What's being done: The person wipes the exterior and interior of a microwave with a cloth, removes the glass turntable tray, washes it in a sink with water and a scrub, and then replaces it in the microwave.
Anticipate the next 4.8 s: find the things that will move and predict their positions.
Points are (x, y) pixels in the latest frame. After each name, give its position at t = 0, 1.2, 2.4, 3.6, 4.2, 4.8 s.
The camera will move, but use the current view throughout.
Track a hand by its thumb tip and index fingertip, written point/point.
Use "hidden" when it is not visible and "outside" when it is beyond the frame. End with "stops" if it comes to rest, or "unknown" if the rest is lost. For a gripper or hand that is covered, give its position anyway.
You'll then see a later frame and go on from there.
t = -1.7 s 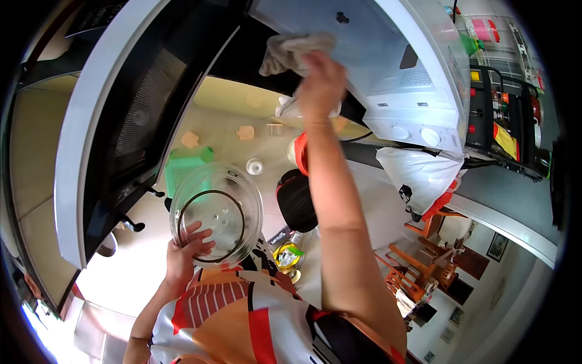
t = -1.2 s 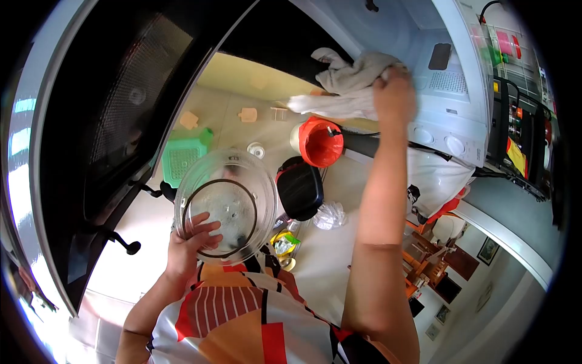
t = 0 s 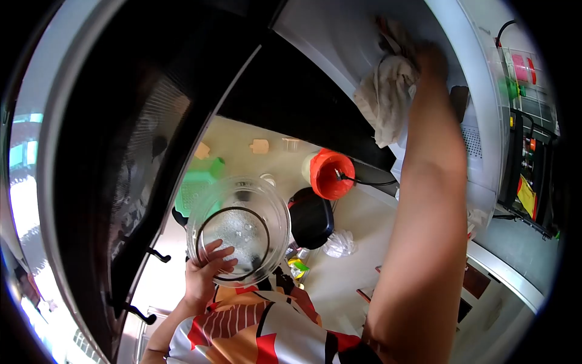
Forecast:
round glass turntable tray: (239, 231) (230, 234) (228, 239) (228, 239) (229, 238) (228, 260)
dark turntable roller ring: (233, 244) (224, 244) (221, 247) (220, 246) (222, 245) (222, 269)
light grey cleaning cloth: (387, 89) (368, 90) (331, 117) (370, 145) (331, 145) (336, 129)
left hand: (221, 261)/(220, 244) (213, 262)/(212, 243) (209, 261)/(207, 240) (208, 257)/(208, 237) (211, 258)/(208, 236) (210, 280)/(209, 262)
right hand: (396, 42)/(397, 32) outside (333, 105)/(344, 94) (381, 122)/(399, 120) (335, 149)/(354, 138) (337, 102)/(356, 96)

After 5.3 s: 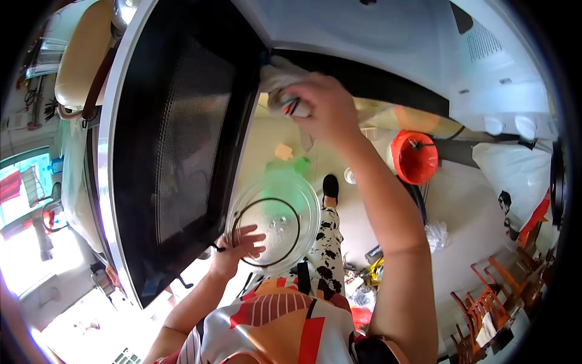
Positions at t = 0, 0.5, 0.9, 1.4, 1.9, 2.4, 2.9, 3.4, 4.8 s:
round glass turntable tray: (274, 221) (268, 225) (264, 238) (242, 253) (248, 245) (253, 240) (254, 241) (245, 242) (224, 287)
dark turntable roller ring: (266, 232) (264, 238) (256, 248) (235, 258) (240, 251) (247, 247) (248, 247) (240, 248) (224, 288)
light grey cleaning cloth: (286, 89) (286, 46) (283, 60) (230, 167) (329, 78) (311, 80) (405, 94) (369, 100) (274, 227)
left hand: (252, 245)/(254, 228) (249, 252)/(250, 236) (242, 255)/(244, 241) (222, 258)/(216, 233) (224, 253)/(217, 232) (231, 249)/(218, 224) (232, 253)/(218, 224) (227, 251)/(218, 232) (218, 294)/(209, 275)
right hand: (300, 94)/(295, 77) outside (310, 73)/(309, 55) (239, 159)/(229, 144) (364, 57)/(366, 38) (355, 77)/(356, 63) (447, 87)/(481, 78) (406, 94)/(419, 86) (299, 222)/(291, 209)

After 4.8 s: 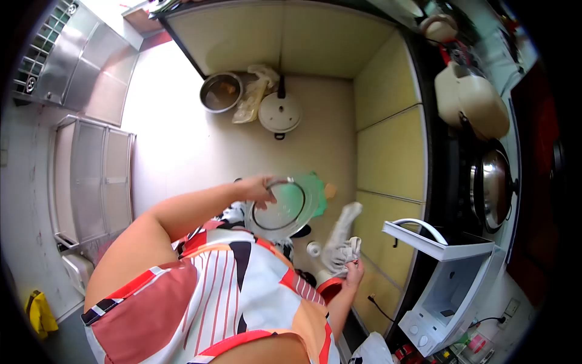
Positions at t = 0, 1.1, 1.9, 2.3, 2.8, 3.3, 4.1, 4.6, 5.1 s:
round glass turntable tray: (282, 207) (232, 57) (197, 12) (240, 7) outside outside outside outside outside
dark turntable roller ring: (278, 206) (215, 66) (186, 20) (235, 11) outside outside outside outside outside
light grey cleaning cloth: (340, 244) (294, 85) outside (242, 0) (271, 8) stops
left hand: (271, 201)/(283, 182) (188, 76)/(196, 61) (178, 27)/(171, 24) (238, 13)/(220, 15) outside outside outside outside outside
right hand: (348, 262)/(352, 253) (303, 38)/(288, 46) outside outside outside unknown

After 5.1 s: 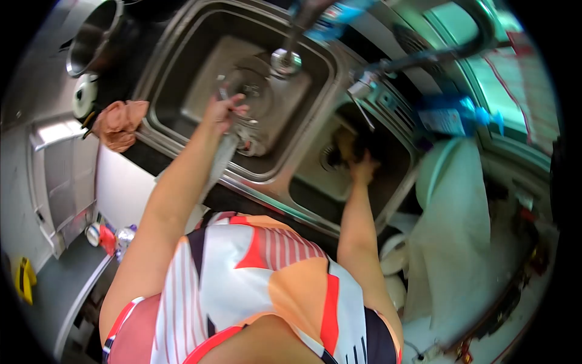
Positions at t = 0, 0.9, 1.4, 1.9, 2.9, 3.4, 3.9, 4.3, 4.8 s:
round glass turntable tray: (252, 94) (254, 83) (239, 89) (234, 87) (241, 85) (253, 90) (249, 80) (256, 85) (263, 84)
dark turntable roller ring: (246, 96) (255, 87) (238, 86) (241, 69) hidden hidden hidden hidden hidden
brownish dishrag: (358, 162) (308, 162) (255, 70) (241, 90) (254, 132) stops
steel wool scrubber: hidden hidden hidden (335, 140) (351, 152) (264, 54) (234, 80) (265, 61) (243, 71)
left hand: (234, 108)/(226, 87) (236, 101)/(234, 83) (219, 98)/(219, 87) (217, 105)/(218, 91) (218, 109)/(220, 90) (234, 115)/(234, 93) (230, 108)/(232, 87) (236, 110)/(238, 87) (238, 109)/(243, 89)
right hand: (351, 155)/(366, 150) (321, 156)/(317, 145) (253, 84)/(253, 75) (236, 99)/(234, 89) (355, 158)/(360, 154) (261, 71)/(266, 64) (248, 86)/(253, 80) (260, 84)/(268, 78) (261, 84)/(266, 75)

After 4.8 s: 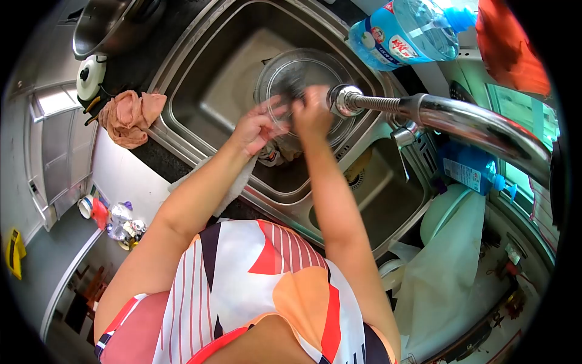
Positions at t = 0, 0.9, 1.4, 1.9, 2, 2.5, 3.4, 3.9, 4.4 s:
round glass turntable tray: (304, 100) (295, 99) (294, 98) (281, 114) (280, 119) (284, 116) (271, 108) (283, 102) (283, 99)
steel wool scrubber: (291, 87) (322, 99) (323, 111) (272, 107) (292, 95) (290, 92) (295, 88) (336, 99) (311, 95)
left hand: (273, 124)/(279, 99) (262, 130)/(271, 102) (267, 103)/(254, 93) (260, 100)/(268, 96) (260, 101)/(269, 99) (269, 112)/(270, 97) (247, 125)/(249, 94) (257, 127)/(257, 92) (256, 110)/(259, 94)
right hand: (302, 101)/(310, 92) (318, 98)/(327, 94) (327, 102)/(344, 92) (278, 114)/(287, 104) (296, 105)/(304, 103) (282, 106)/(288, 102) (296, 97)/(302, 89) (323, 93)/(335, 88) (298, 103)/(309, 93)

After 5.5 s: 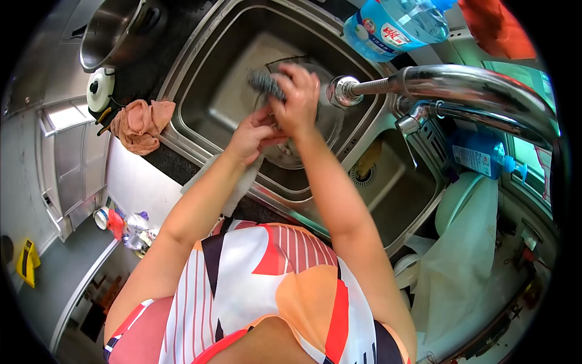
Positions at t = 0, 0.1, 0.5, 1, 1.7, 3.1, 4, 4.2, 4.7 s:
round glass turntable tray: (298, 120) (297, 123) (294, 125) (289, 79) (277, 95) (250, 83) (310, 101) (304, 100) (316, 102)
steel wool scrubber: (266, 84) (298, 58) (298, 57) (310, 117) (306, 59) (302, 109) hidden hidden hidden
left hand: (274, 130)/(277, 106) (273, 131)/(277, 105) (270, 130)/(280, 104) (260, 105)/(257, 96) (260, 127)/(268, 93) (239, 107)/(235, 83) (296, 91)/(271, 60) (289, 90)/(266, 60) (299, 94)/(265, 71)
right hand: (278, 96)/(278, 81) (300, 72)/(304, 64) (294, 70)/(299, 65) (305, 106)/(307, 99) (285, 68)/(303, 61) (306, 89)/(310, 87) (332, 128)/(333, 122) (331, 129)/(332, 121) (348, 127)/(346, 116)

